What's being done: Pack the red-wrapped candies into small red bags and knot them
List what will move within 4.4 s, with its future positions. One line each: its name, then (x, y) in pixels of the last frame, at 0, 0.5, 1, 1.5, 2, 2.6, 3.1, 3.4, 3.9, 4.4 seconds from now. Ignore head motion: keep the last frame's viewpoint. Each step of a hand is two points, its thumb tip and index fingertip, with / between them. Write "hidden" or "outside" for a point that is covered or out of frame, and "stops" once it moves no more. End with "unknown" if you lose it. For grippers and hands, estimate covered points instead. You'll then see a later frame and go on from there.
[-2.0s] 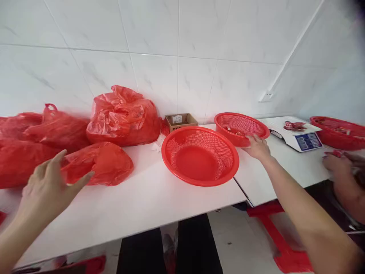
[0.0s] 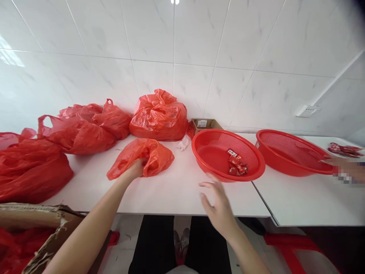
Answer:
small red plastic bag: hidden hidden hidden (164, 204) (187, 175) (163, 187) (174, 191) (177, 188) (183, 193) (196, 195)
red plastic bag of spare bags: (145, 160) (144, 166) (129, 148) stops
right hand: (205, 194)/(201, 185) (160, 177)/(161, 164) (147, 168)/(150, 157) (162, 216)/(161, 207) (201, 182)/(200, 182) (188, 195)/(183, 195) (195, 196)/(194, 183) (204, 202)/(198, 193) (200, 199)/(185, 180) (220, 159)/(215, 152)

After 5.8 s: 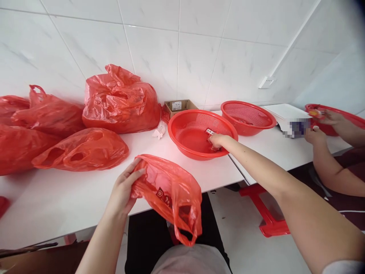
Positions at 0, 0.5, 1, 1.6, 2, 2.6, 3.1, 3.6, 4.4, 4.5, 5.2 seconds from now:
small red plastic bag: (169, 194) (169, 176) (166, 178) (168, 176) (168, 175) (165, 178) stops
dark red candy packet with gold print: (163, 196) (168, 183) stops
small orange-red candy: (214, 148) (187, 146) hidden hidden hidden hidden hidden hidden hidden hidden hidden
dark red candy packet with white logo: hidden hidden (215, 149) (215, 149) (201, 144) (164, 171) stops
red and gold candy packet: hidden hidden (210, 141) (210, 141) (210, 141) (210, 141) (210, 141) (189, 144) (161, 181) stops
red candy packet with white label: (210, 132) (210, 132) (210, 132) (210, 132) (210, 132) (210, 132) (210, 132) (209, 135) (209, 138) (207, 138) (176, 145)
left hand: (145, 170)/(141, 159) (144, 175)/(138, 166) (146, 179)/(140, 168) (151, 183)/(147, 169) (148, 185)/(144, 171) (144, 186)/(141, 171) (145, 185)/(140, 169) (145, 184)/(139, 168) stops
right hand: (211, 152)/(210, 147) (188, 152)/(187, 145) (182, 170)/(169, 168) (216, 151)/(213, 146) (200, 142)/(196, 140) (172, 167)/(165, 170) (213, 150)/(207, 143) (191, 141)/(184, 140) (211, 146)/(207, 141) (210, 147)/(206, 142) (182, 152)/(177, 145)

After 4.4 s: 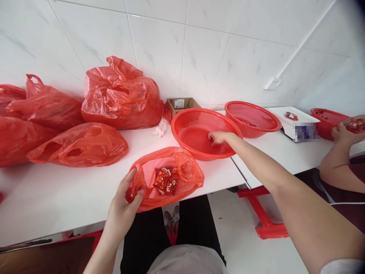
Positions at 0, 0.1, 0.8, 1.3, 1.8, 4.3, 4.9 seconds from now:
small red plastic bag: (166, 177) (166, 176) (166, 178) (165, 177) (165, 179) (131, 210) (135, 191)
red candy packet with white label: (211, 138) (210, 138) (178, 145) (169, 170) (169, 170) hidden hidden
right hand: (213, 146)/(209, 141) (211, 147)/(208, 142) (184, 152)/(179, 144) (187, 142)/(187, 140) (206, 160)/(202, 159) (129, 125)/(129, 124) (152, 155)/(153, 148)

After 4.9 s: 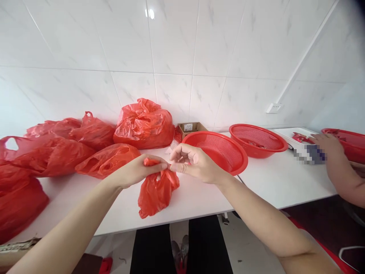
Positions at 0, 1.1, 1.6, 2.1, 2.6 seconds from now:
small red plastic bag: (157, 189) (168, 178) (175, 194) (165, 184) (164, 194)
left hand: (169, 166)/(168, 175) (158, 174)/(165, 180) (170, 171)/(169, 183) (166, 179)/(166, 178) (162, 176)/(156, 175)
right hand: (170, 163)/(171, 159) (175, 143)/(178, 152) (161, 160)/(160, 162) (169, 180)/(169, 173) (166, 188)/(161, 178)

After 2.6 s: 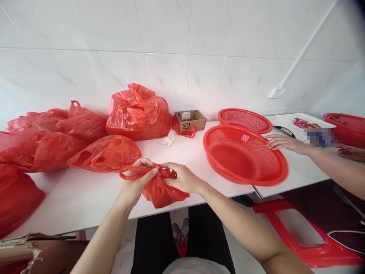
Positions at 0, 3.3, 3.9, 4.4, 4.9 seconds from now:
small red plastic bag: hidden (122, 160) (118, 162) (17, 189) (154, 179)
red plastic bag of spare bags: (106, 154) (106, 154) (106, 167) (110, 159) (107, 152)
left hand: (158, 169)/(152, 167) (140, 175)/(136, 174) (122, 159)/(128, 162) outside/(15, 188) (128, 191)/(137, 186)
right hand: (163, 180)/(157, 170) (180, 189)/(177, 191) (148, 191)/(143, 185) (130, 176)/(129, 165) (161, 176)/(161, 166)

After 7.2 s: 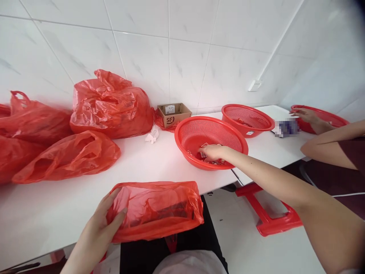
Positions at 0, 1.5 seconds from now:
small red plastic bag: (156, 210) (158, 198)
red candy packet with white characters: (202, 155) (156, 190)
red candy packet with pale border: (205, 146) (190, 144)
left hand: (127, 203)/(122, 186) (135, 195)/(115, 178)
right hand: (207, 161)/(201, 156) (187, 144)/(186, 144)

